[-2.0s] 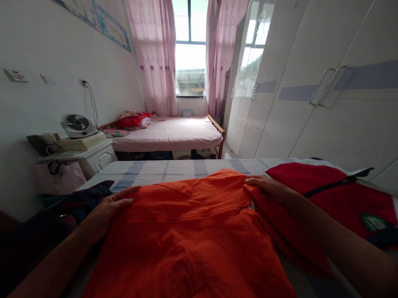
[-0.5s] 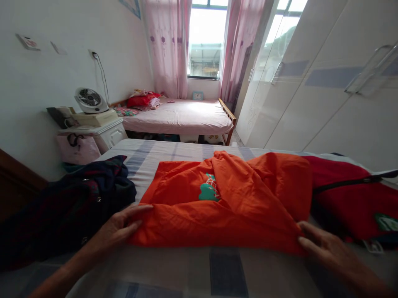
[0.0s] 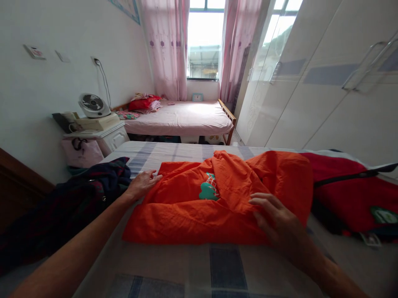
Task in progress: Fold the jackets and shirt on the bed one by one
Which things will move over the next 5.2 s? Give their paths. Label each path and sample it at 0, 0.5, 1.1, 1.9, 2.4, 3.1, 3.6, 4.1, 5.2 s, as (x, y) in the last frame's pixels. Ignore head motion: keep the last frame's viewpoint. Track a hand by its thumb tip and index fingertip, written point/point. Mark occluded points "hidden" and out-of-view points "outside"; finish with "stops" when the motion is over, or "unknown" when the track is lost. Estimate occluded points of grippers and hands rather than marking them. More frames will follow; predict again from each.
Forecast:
orange hooded jacket: (221, 203) (218, 202) (219, 202) (226, 195) (224, 203) (223, 208) (221, 205) (214, 204) (219, 205)
left hand: (161, 175)/(156, 172) (156, 166)/(157, 162) (184, 192)/(184, 180) (233, 144)/(230, 142) (166, 192)/(169, 188) (175, 196)/(177, 181) (189, 209)/(192, 195) (174, 165)/(173, 160) (175, 183)/(177, 173)
right hand: (258, 212)/(250, 204) (243, 211)/(234, 202) (241, 202)/(238, 189) (243, 204)/(236, 192) (246, 209)/(246, 190) (249, 213)/(240, 199) (240, 181)/(232, 178) unknown

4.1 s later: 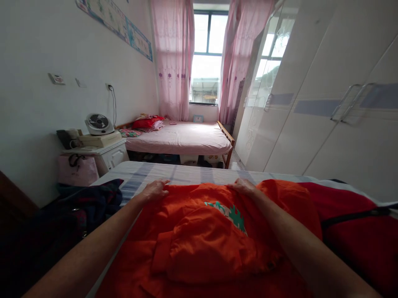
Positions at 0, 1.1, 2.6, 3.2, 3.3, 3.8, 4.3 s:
orange hooded jacket: (211, 240) (218, 244) (220, 253) (216, 251) stops
left hand: (170, 190)/(170, 184) (168, 215)/(172, 201) (197, 208)/(197, 195) (185, 263)/(184, 228) (187, 274)/(192, 247) (164, 234)/(175, 222) (190, 251)/(193, 226)

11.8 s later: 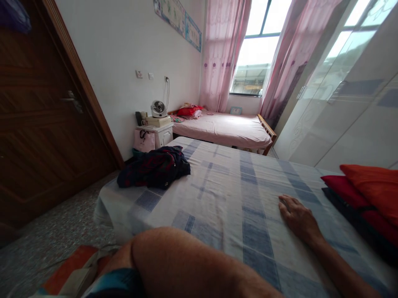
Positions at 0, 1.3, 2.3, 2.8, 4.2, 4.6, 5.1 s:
dark plaid button shirt: (154, 167) (169, 151) (248, 202) (246, 192) (233, 222) (234, 228) (229, 225)
right hand: (282, 203)/(279, 197) (283, 203)/(278, 197) (275, 203)/(273, 187) (371, 155)/(362, 142) outside (298, 192)/(294, 183) (277, 175)/(274, 175)

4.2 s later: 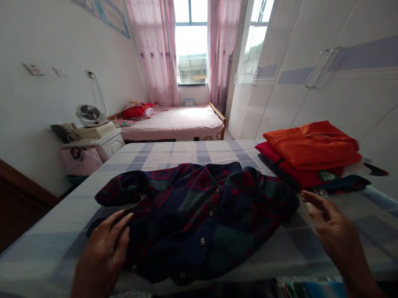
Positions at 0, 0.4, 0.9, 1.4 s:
dark plaid button shirt: (199, 215) (200, 221) (192, 216) (211, 192)
right hand: (305, 204)/(300, 194) (240, 167)/(236, 160) (223, 157)/(223, 158) (275, 147)/(278, 142)

